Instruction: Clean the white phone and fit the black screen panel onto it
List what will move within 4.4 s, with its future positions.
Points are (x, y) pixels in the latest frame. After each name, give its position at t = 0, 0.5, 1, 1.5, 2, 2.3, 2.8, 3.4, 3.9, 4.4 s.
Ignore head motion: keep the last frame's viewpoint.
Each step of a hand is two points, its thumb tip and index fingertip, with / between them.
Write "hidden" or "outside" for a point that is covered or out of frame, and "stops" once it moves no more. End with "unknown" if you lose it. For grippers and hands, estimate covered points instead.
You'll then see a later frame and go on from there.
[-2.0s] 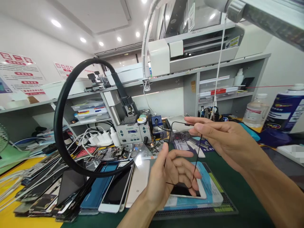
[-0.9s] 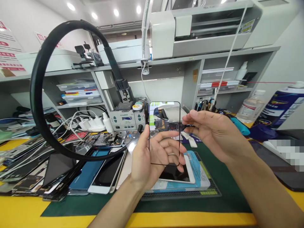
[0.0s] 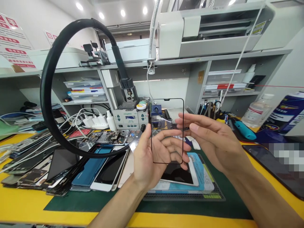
black-bordered glass screen panel: (168, 130) (173, 134) (172, 135) (168, 132) (166, 130) (167, 130) (166, 130) (164, 129) (165, 129) (167, 131)
small piece of clear tape: (174, 125) (174, 126) (179, 126) (176, 128) (173, 139) (173, 140) (177, 137) (176, 138) (172, 140) (178, 136)
left hand: (149, 124)/(183, 135) (155, 125)/(189, 138) (155, 125)/(188, 137) (151, 125)/(184, 136) (148, 124)/(181, 129) (148, 124)/(182, 130) (149, 124)/(179, 131) (148, 124)/(177, 130) (148, 124)/(180, 131) (150, 125)/(180, 133)
right hand: (190, 124)/(183, 117) (191, 120)/(182, 123) (191, 120)/(193, 125) (187, 122)/(185, 128) (183, 135)/(173, 139) (182, 139)/(173, 143) (181, 137)/(181, 142) (181, 137)/(174, 138) (178, 143)/(180, 156) (184, 137)/(187, 139)

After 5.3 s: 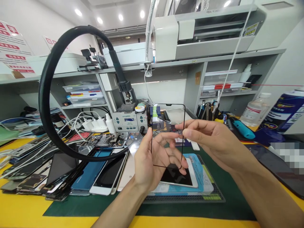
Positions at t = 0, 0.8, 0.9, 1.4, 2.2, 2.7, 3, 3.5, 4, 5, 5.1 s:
right hand: (183, 133)/(187, 139) (184, 127)/(179, 129) (184, 126)/(182, 130) (183, 125)/(176, 131) (185, 123)/(179, 130) (188, 121)/(179, 131) (184, 125)/(177, 132) (188, 121)/(176, 130) (189, 120)/(184, 131) (186, 126)/(180, 128) (184, 128)/(177, 128)

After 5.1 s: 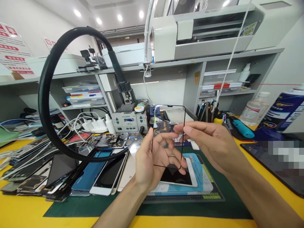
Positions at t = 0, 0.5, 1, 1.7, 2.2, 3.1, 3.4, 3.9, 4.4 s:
black-bordered glass screen panel: (169, 136) (170, 136) (168, 136) (165, 131) (166, 130) (166, 133) stops
small piece of clear tape: (171, 131) (176, 136) (177, 136) (165, 131) (156, 127) (152, 129) (153, 130) (136, 117) (154, 128)
left hand: (152, 128)/(178, 138) (152, 128)/(180, 138) (152, 127)/(180, 136) (148, 126)/(165, 142) (161, 134)/(150, 127) (143, 125)/(154, 128) (145, 126)/(152, 133) (144, 124)/(144, 138) (150, 126)/(150, 121)
right hand: (183, 127)/(176, 128) (183, 129)/(179, 136) (189, 120)/(186, 133) (171, 141)/(170, 148) (175, 138)/(177, 146) (174, 142)/(176, 151) (175, 142)/(176, 150) (177, 139)/(177, 148) (177, 139)/(178, 148)

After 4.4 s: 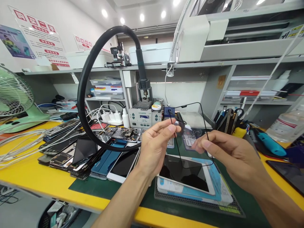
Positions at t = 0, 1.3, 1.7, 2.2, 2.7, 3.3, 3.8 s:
small piece of clear tape: (179, 127) (178, 128) (168, 121) (173, 124) (175, 127) (168, 121) (170, 122)
left hand: (177, 125)/(175, 120) (175, 125)/(174, 134) (165, 120)/(167, 136) (170, 121)/(164, 137) (170, 122)/(171, 130) (165, 120)/(166, 135) (169, 122)/(161, 136)

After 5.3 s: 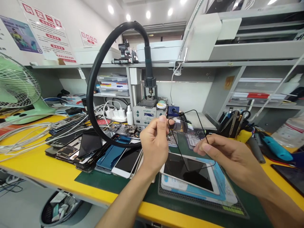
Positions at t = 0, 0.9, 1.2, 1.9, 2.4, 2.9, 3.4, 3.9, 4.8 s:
black-bordered glass screen panel: (190, 139) (191, 138) (191, 139) (187, 143) (187, 143) (187, 144) (193, 140) (190, 136) (204, 140)
small piece of clear tape: (168, 120) (177, 123) (174, 122) (177, 123) (178, 123) (177, 124) (168, 121) (177, 124) (162, 141)
left hand: (164, 115)/(172, 131) (175, 117)/(163, 134) (166, 114)/(163, 129) (174, 118)/(175, 128) (173, 119)/(169, 128) (174, 120)/(170, 126) (170, 116)/(166, 123) (172, 120)/(170, 125) (161, 131)/(160, 137)
right hand: (202, 146)/(202, 155) (203, 145)/(203, 155) (203, 145)/(203, 155) (200, 148)/(201, 158) (200, 148)/(201, 158) (200, 148)/(201, 159) (203, 142)/(205, 154) (199, 137)/(196, 133) (212, 164)/(203, 147)

